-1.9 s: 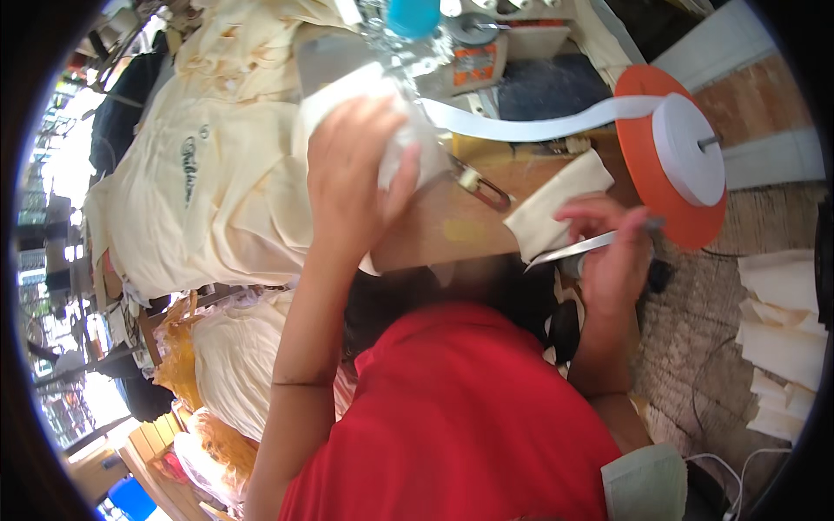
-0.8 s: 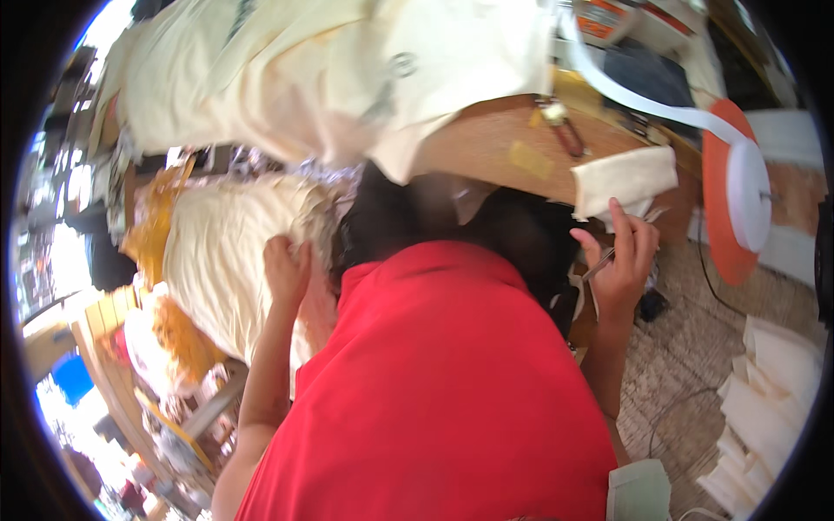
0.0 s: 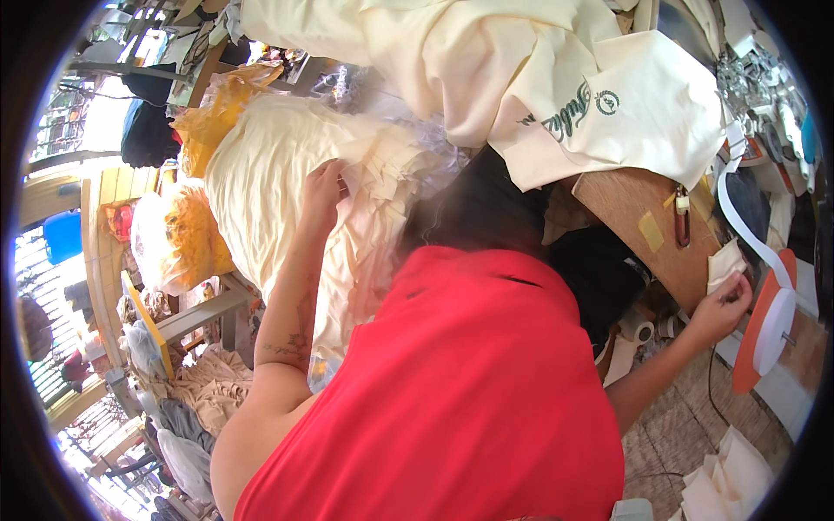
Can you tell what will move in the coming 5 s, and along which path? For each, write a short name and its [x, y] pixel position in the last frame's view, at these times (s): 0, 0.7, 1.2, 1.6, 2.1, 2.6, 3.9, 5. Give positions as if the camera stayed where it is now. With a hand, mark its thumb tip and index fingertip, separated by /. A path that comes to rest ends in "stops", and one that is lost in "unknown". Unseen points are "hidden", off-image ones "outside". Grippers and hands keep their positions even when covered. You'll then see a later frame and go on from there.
plain cream shirt panel: [280, 195] [311, 253] [675, 227] [638, 125] [657, 126] [664, 128] [667, 127] [655, 121]
metal tweezers: [630, 323] [592, 306] [745, 354] [742, 253] [769, 252] [765, 200] [759, 185] [761, 182]
left hand: [339, 159]/[348, 159] [534, 234]/[544, 228] [312, 60]/[320, 37] [705, 100]/[738, 69] [705, 94]/[699, 83] [713, 102]/[714, 95] [700, 92]/[695, 80] [700, 79]/[689, 71]
right hand: [736, 271]/[742, 276] [539, 296]/[572, 228] [763, 283]/[760, 273] [737, 176]/[733, 161] [783, 231]/[770, 213] [759, 185]/[766, 182] [748, 152]/[752, 155] [749, 144]/[750, 149]

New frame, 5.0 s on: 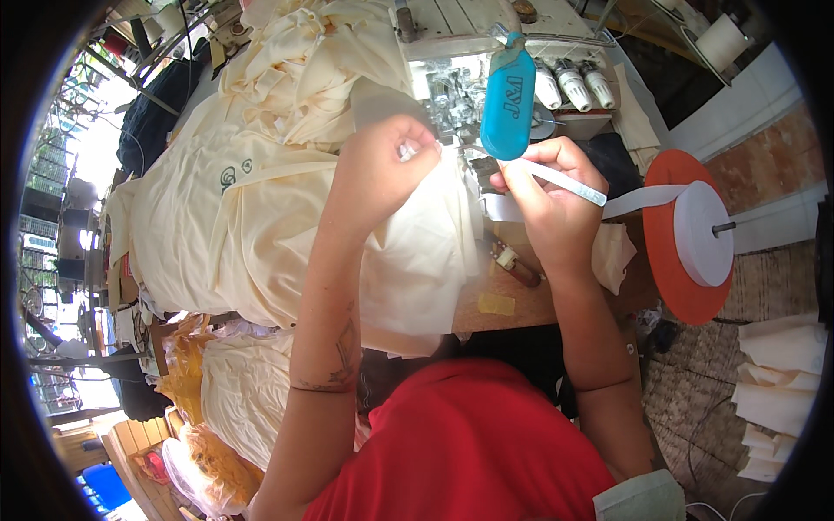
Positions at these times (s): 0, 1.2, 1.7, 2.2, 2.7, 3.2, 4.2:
plain cream shirt panel: [404, 254] [391, 252] [378, 235] [340, 204] [348, 212] [340, 200] [318, 195]
metal tweezers: [547, 176] [584, 323] [525, 234] [508, 204] [506, 226] [509, 205] [431, 251]
left hand: [432, 150]/[427, 145] [377, 236]/[375, 210] [397, 256]/[397, 203] [412, 205]/[420, 172] [443, 253]/[466, 225] [438, 201]/[449, 173] [429, 176]/[438, 157]
right hand: [506, 162]/[514, 160] [539, 245]/[546, 236] [479, 237]/[470, 253] [462, 214]/[478, 200] [466, 234]/[459, 234] [462, 210]/[457, 214] [449, 241]/[449, 177]

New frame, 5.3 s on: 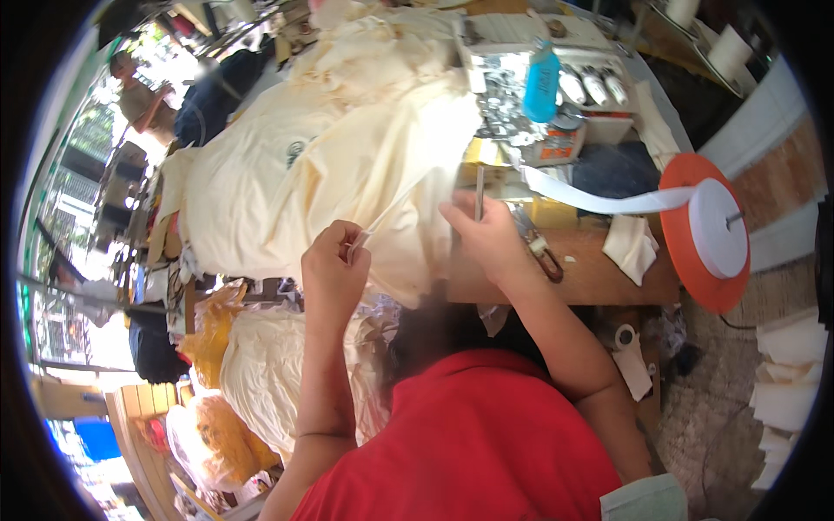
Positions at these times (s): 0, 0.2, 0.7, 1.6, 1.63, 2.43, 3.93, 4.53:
cream shirt panel with green logo: [410, 228] [445, 243] [479, 243] [442, 216] [435, 209] [442, 202] [430, 214] [438, 202]
plain cream shirt panel: [365, 176] [355, 203] [344, 221] [366, 248] [357, 248] [335, 197] [378, 120] [339, 178]
metal tweezers: [480, 195] [490, 251] [559, 263] hidden hidden [554, 194] [556, 234] [586, 253]
left hand: [356, 250]/[359, 235] [325, 225]/[332, 218] [433, 224]/[426, 209] [377, 141]/[358, 117] [374, 134]/[352, 116] [487, 160]/[448, 151] [464, 173]/[443, 193] [466, 156]/[461, 143]
right hand: [450, 213]/[454, 208] [452, 276]/[459, 263] [532, 277]/[542, 250] [523, 236]/[524, 226] [511, 233]/[515, 220] [513, 181]/[511, 186] [534, 220]/[508, 229] [593, 224]/[565, 238]

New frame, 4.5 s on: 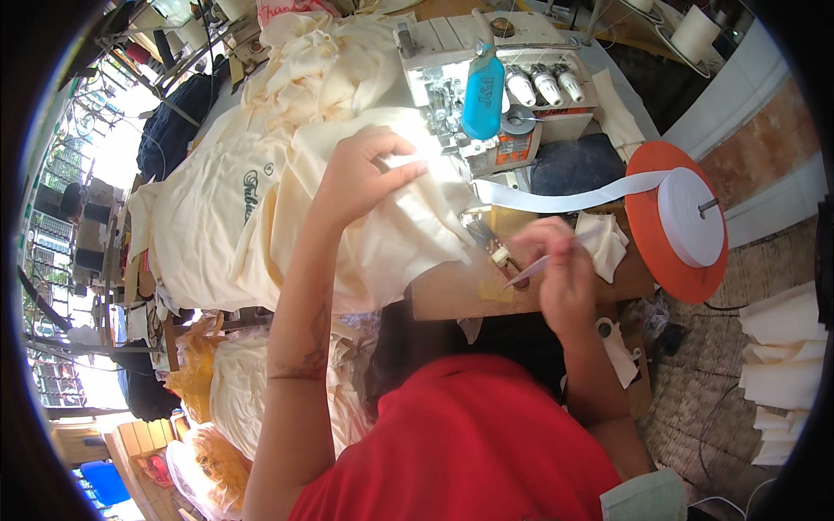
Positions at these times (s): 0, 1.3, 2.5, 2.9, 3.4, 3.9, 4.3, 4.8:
cream shirt panel with green logo: [391, 221] [405, 217] [412, 215] [414, 213] [416, 212] [419, 211] [419, 213] [397, 187]
metal tweezers: [547, 260] [530, 166] [524, 158] [522, 161] [515, 163] [518, 163] [520, 166] [519, 192]
left hand: [416, 171]/[409, 157] [433, 152]/[428, 144] [429, 153]/[424, 148] [431, 148]/[425, 144] [428, 139]/[423, 135] [428, 138]/[421, 135] [427, 136]/[420, 133] [371, 141]/[370, 121]
right hand: [552, 231]/[525, 246] [507, 163]/[508, 158] [488, 150]/[497, 151] [483, 149]/[495, 149] [479, 147]/[490, 148] [479, 154]/[492, 153] [482, 154]/[494, 153] [525, 234]/[523, 220]

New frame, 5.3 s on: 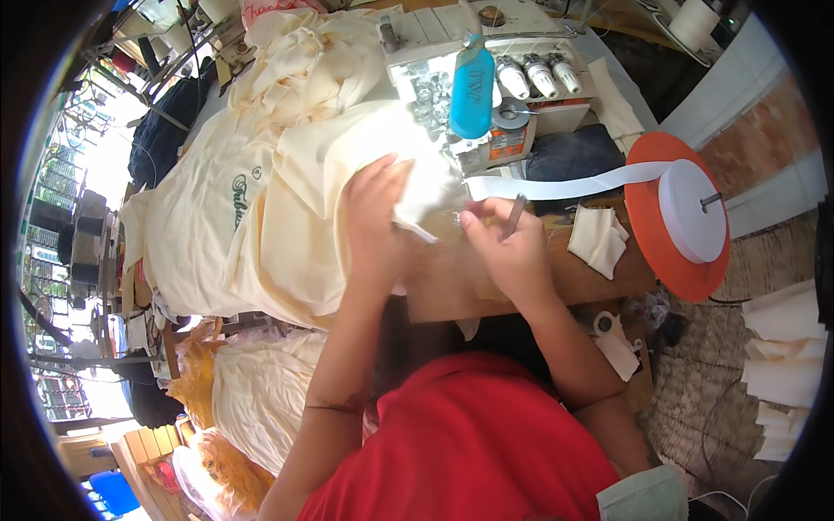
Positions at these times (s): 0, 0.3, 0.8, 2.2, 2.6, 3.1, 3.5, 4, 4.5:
cream shirt panel with green logo: [397, 163] [400, 157] [397, 158] [348, 134] [346, 126] [333, 133] [351, 179] [361, 210] [367, 223]
plain cream shirt panel: [300, 228] [295, 220] [301, 221] [295, 221] [292, 212] [291, 221] [324, 231] [263, 274] [289, 267]
metal tweezers: [513, 219] [495, 204] [497, 216] [437, 247] [419, 229] [475, 281] [478, 275] [482, 269] hidden
brown thread snips: [497, 256] [497, 256] [497, 256] [497, 256] [497, 256] [497, 256] [483, 250] [463, 295] hidden
left hand: [419, 205]/[404, 162] [384, 186]/[395, 152] [444, 227]/[435, 182] [421, 166]/[432, 148] [419, 163]/[422, 151] [417, 157]/[419, 138] [309, 162]/[288, 153] [340, 232]/[334, 221] [368, 290]/[367, 289]
right hand: [468, 218]/[472, 216] [449, 208]/[461, 207] [451, 232]/[450, 223] [448, 235]/[442, 185] [449, 223]/[443, 167] [474, 259]/[476, 212] [484, 259]/[497, 246] [463, 289]/[467, 283] [397, 277]/[412, 276]

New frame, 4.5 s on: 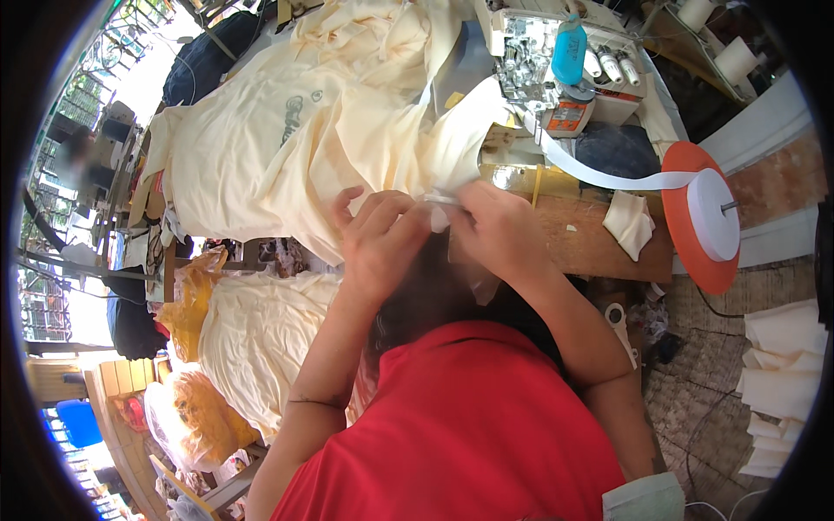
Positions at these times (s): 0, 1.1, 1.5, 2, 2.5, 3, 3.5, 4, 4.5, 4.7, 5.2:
cream shirt panel with green logo: [437, 150] [393, 114] [434, 166] [480, 175] [495, 198] [497, 203] [497, 191] [503, 192] [500, 190] [503, 201] [537, 223]
plain cream shirt panel: [345, 176] [349, 195] [349, 211] [357, 157] [327, 139] [357, 158] [400, 173] [408, 179] [409, 183] [350, 155] [278, 181]
metal tweezers: hidden [528, 206] [562, 227] [595, 251] [610, 256] [610, 258] [605, 253] [617, 254] [611, 254] [600, 262] [653, 255]
left hand: [419, 216]/[423, 211] [363, 85]/[376, 94] [382, 101]/[393, 109] [338, 63]/[345, 62] [275, 82]/[276, 80] [339, 112]/[338, 98] [404, 141]/[414, 124] [435, 154]/[437, 131] [429, 165]/[428, 132] [303, 141]/[299, 125] [195, 136]/[191, 131]
right hand: [452, 208]/[466, 210] [513, 188]/[514, 211] [487, 195]/[478, 198] [573, 256]/[552, 252] [591, 270]/[579, 269] [572, 261]/[571, 250] [561, 253]/[562, 243] [576, 257]/[575, 246] [569, 257]/[569, 245] [572, 268]/[575, 253] [619, 265]/[621, 258]

